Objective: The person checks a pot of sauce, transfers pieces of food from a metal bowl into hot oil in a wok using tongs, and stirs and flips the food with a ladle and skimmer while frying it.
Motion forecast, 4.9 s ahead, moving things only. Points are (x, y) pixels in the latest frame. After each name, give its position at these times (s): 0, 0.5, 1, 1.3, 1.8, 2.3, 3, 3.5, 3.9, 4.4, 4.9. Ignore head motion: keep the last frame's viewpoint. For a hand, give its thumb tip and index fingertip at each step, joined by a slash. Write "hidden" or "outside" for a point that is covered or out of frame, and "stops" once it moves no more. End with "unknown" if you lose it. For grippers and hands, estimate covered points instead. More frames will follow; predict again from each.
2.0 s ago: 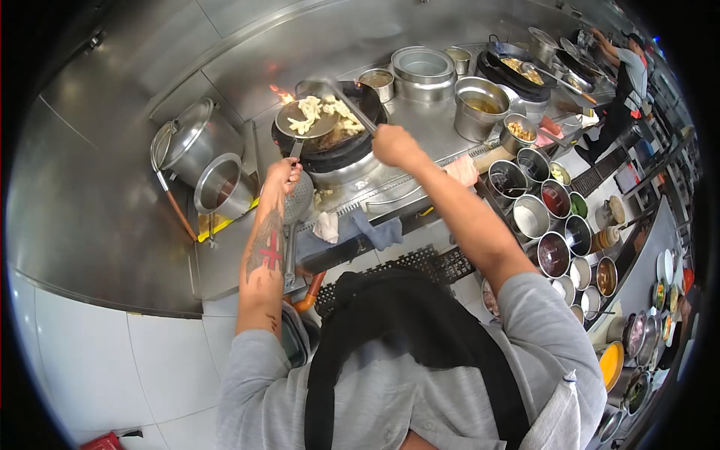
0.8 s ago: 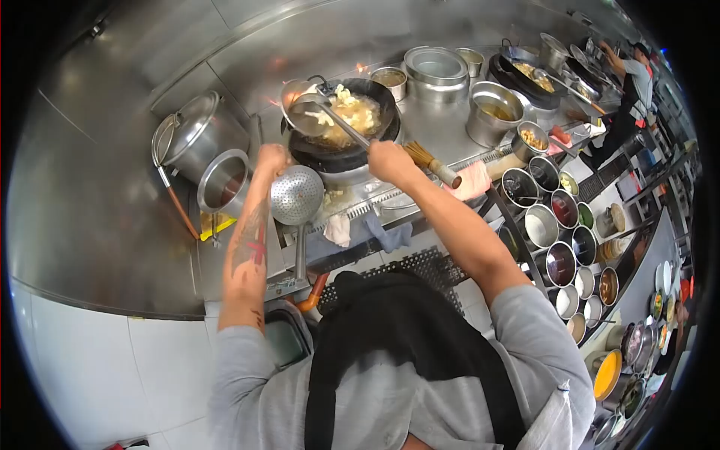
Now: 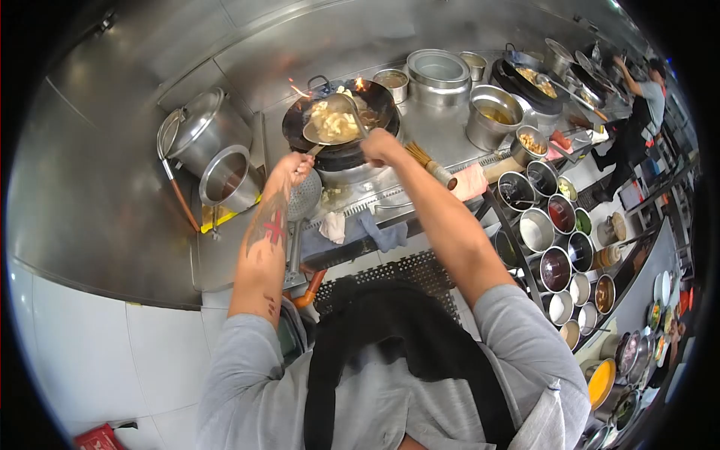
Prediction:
round wire mesh skimmer: (332, 126) (306, 121) (323, 122) (319, 123) (319, 114) (304, 110) (303, 101) (305, 114) (309, 111) (307, 124) (312, 117)
long-handled steel ladle: (354, 114) (352, 108) (363, 108) (354, 113) (363, 113) (349, 122) (351, 103) (351, 83) (350, 112) (347, 118) (344, 99)
left hand: (307, 162)/(310, 162) (294, 155)/(296, 156) (306, 161)/(309, 160) (302, 163)/(306, 160) (306, 160)/(310, 158) (284, 161)/(288, 162) (284, 142)/(289, 143) (285, 156)/(290, 156) (295, 151)/(299, 151) (298, 155)/(301, 153) (303, 163)/(307, 159)
right hand: (366, 150)/(370, 158) (396, 160)/(398, 158) (387, 155)/(390, 151) (393, 157)/(396, 157) (376, 153)/(385, 155) (380, 163)/(383, 165) (341, 128)/(339, 132) (372, 132)/(378, 125) (387, 156)/(390, 146) (386, 150)/(387, 150) (369, 138)/(372, 134)

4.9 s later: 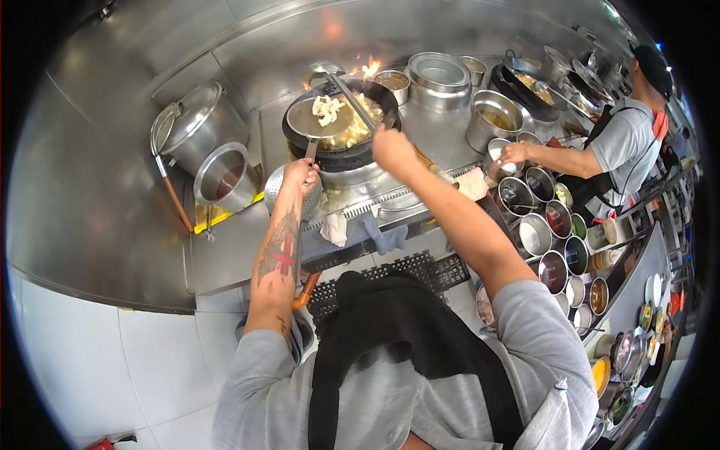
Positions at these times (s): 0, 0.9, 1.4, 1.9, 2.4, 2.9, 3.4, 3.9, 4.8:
round wire mesh skimmer: (319, 116) (317, 123) (314, 118) (284, 86) (329, 56) (364, 80) (330, 107) (286, 101) (263, 103)
long-handled steel ladle: (351, 99) (344, 128) (344, 119) (375, 106) (389, 98) (455, 164) (451, 171) stops
left hand: (308, 163)/(312, 159) (305, 166)/(308, 163) (292, 162)/(297, 159) (259, 134)/(259, 138) (284, 120)/(282, 122) (318, 133)/(316, 131) (291, 146)/(290, 142) (256, 139)/(257, 138) (250, 152)/(253, 150)
right hand: (382, 141)/(384, 137) (389, 160)/(390, 160) (384, 162)/(386, 159) (408, 148)/(407, 148) (423, 144)/(425, 145) (476, 206)/(480, 200) (396, 323)/(398, 296) (375, 365)/(398, 358) (376, 424)/(388, 423)

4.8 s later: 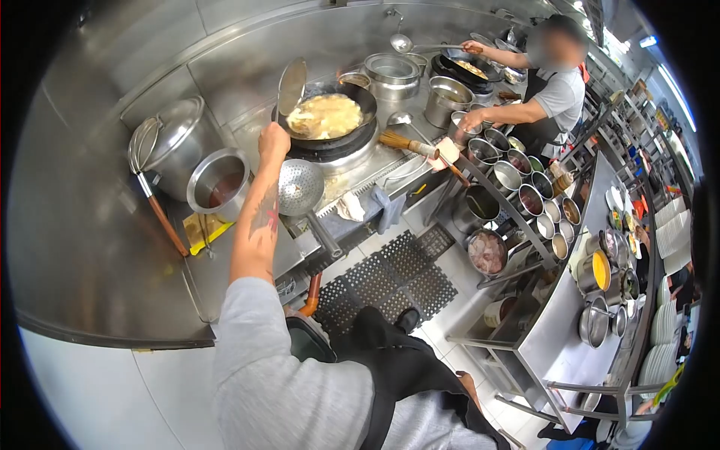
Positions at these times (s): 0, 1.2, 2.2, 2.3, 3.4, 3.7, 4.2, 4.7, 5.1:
round wire mesh skimmer: (291, 87) (268, 97) (291, 108) (300, 102) (290, 117) (292, 106) (293, 56) (314, 91) (307, 70)
long-handled steel ladle: (429, 144) (429, 144) (386, 98) (361, 101) (349, 113) (351, 103) (424, 99) (437, 121) (438, 137)
left hand: (279, 133)/(278, 133) (263, 136)/(259, 135) (303, 152)/(306, 149) (311, 147)/(314, 145) (302, 143)/(303, 141) (297, 130)/(297, 132) (310, 94)/(305, 95) (315, 94)/(310, 95) (316, 92)/(311, 91)
right hand: (449, 376)/(457, 373) (452, 294)/(455, 288) (424, 131)/(423, 130) (392, 130)/(393, 132) (405, 130)/(399, 129) (404, 125)/(397, 121) (452, 124)/(452, 122) (466, 145)/(466, 143) (467, 157)/(471, 147)

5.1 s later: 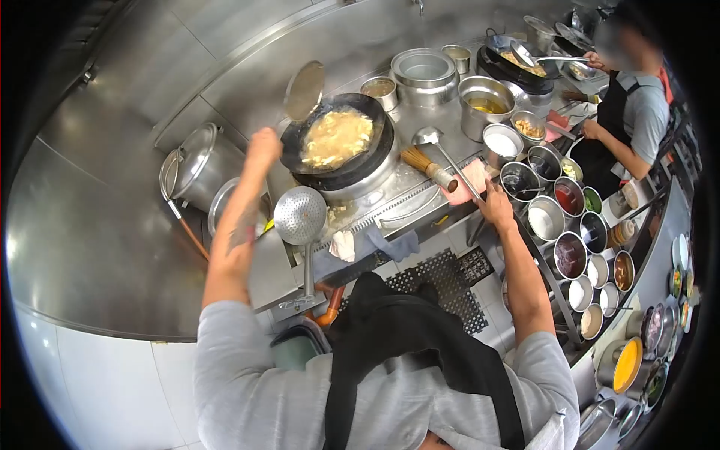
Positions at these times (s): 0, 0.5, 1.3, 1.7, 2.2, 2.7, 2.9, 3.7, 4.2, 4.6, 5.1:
round wire mesh skimmer: (304, 91) (265, 118) (232, 199) (232, 199) (232, 199) (232, 199) (232, 199) (232, 199) (232, 199) (226, 190) (309, 112)
long-handled steel ladle: (452, 165) (459, 172) (459, 172) (459, 172) (459, 172) (459, 172) (459, 172) (378, 146) (309, 149) (312, 136) (360, 118)
left hand: (274, 141)/(272, 139) (214, 204)/(217, 199) (290, 323)/(302, 327) (308, 334)/(321, 336) (389, 301)/(394, 304) (411, 269)/(425, 270) (414, 253)/(414, 262) (389, 326)/(396, 335) (222, 282)/(230, 280) (228, 250)/(235, 247) (269, 173)/(270, 170)
right hand: (478, 201)/(487, 184) (372, 344)/(380, 321) (387, 372)/(403, 364) (405, 259)/(412, 248) (407, 244)/(417, 236) (421, 263)/(413, 267) (416, 249)/(408, 253) (414, 209)/(419, 205) (336, 175)/(342, 165) (345, 163)/(347, 159) (387, 147)/(389, 145)

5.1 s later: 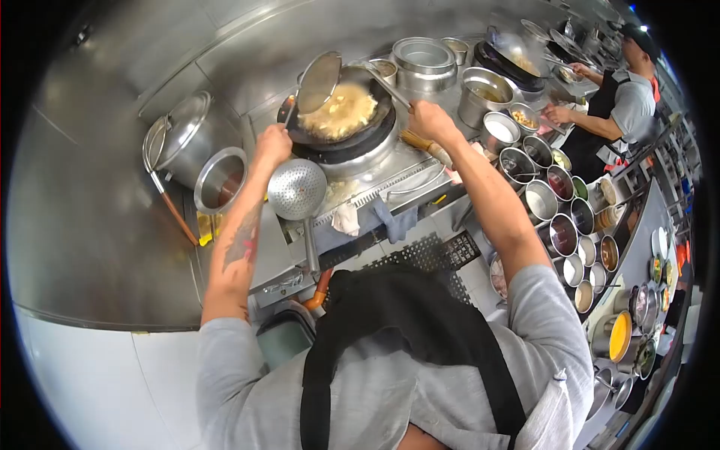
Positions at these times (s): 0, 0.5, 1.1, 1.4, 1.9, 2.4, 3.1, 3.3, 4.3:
round wire mesh skimmer: (318, 82) (347, 94) (321, 83) (282, 77) (327, 116) (314, 108) (318, 111) (315, 109) (294, 114)
long-handled steel ladle: (386, 87) (451, 90) (426, 85) (386, 74) (352, 96) (374, 94) (365, 100) (355, 109) (383, 98)
left hand: (285, 131)/(285, 130) (319, 122)/(316, 122) (302, 122)/(298, 123) (274, 116)/(269, 116) (311, 142)/(314, 143) (302, 147)/(305, 145) (313, 150)/(317, 149) (312, 143)/(316, 143) (269, 148)/(273, 152)
right hand: (416, 115)/(416, 114) (480, 139)/(481, 129) (455, 122)/(455, 110) (407, 106)/(409, 108) (366, 120)/(366, 127) (412, 133)/(407, 118) (402, 133)/(396, 117) (400, 139)/(393, 128) (386, 130)/(384, 135)

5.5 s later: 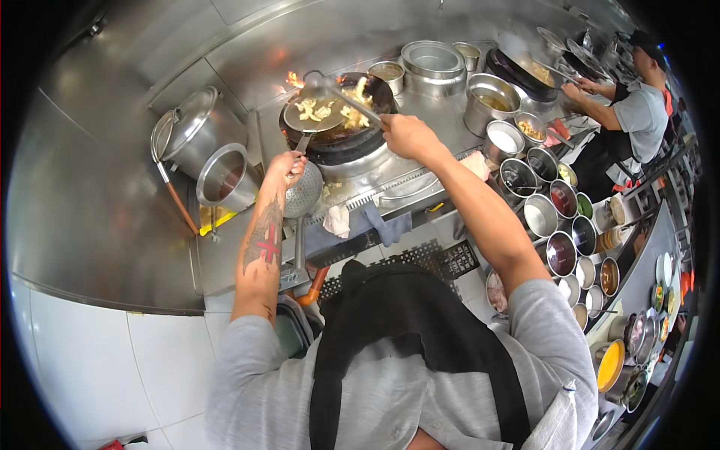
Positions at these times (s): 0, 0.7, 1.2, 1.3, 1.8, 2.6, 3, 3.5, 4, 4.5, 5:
round wire mesh skimmer: (315, 112) (312, 109) (292, 98) (292, 91) (309, 94) (318, 108) (312, 84) (353, 92) (293, 81) (199, 145) (199, 193)
long-handled steel ladle: (352, 103) (339, 114) (362, 84) (365, 73) (345, 87) (342, 108) (391, 92) (459, 149) (451, 154) (451, 154) hidden
left hand: (298, 155)/(303, 152) (293, 144)/(297, 144) (264, 137)/(261, 135) (264, 127)/(262, 126) (300, 128)/(303, 127) (303, 144)/(308, 144) (289, 134)/(287, 135) (313, 125)/(312, 128) (264, 144)/(266, 144) (219, 211)/(227, 205) (258, 274)/(276, 270)
right hand: (392, 132)/(389, 124) (377, 145)/(373, 133) (386, 115)/(386, 111) (378, 100)/(381, 101) (350, 107)/(348, 113) (385, 141)/(379, 130) (426, 136)/(426, 120) (479, 189)/(485, 171) (451, 309)/(464, 300) (340, 381)/(371, 356) (394, 407)/(410, 402)

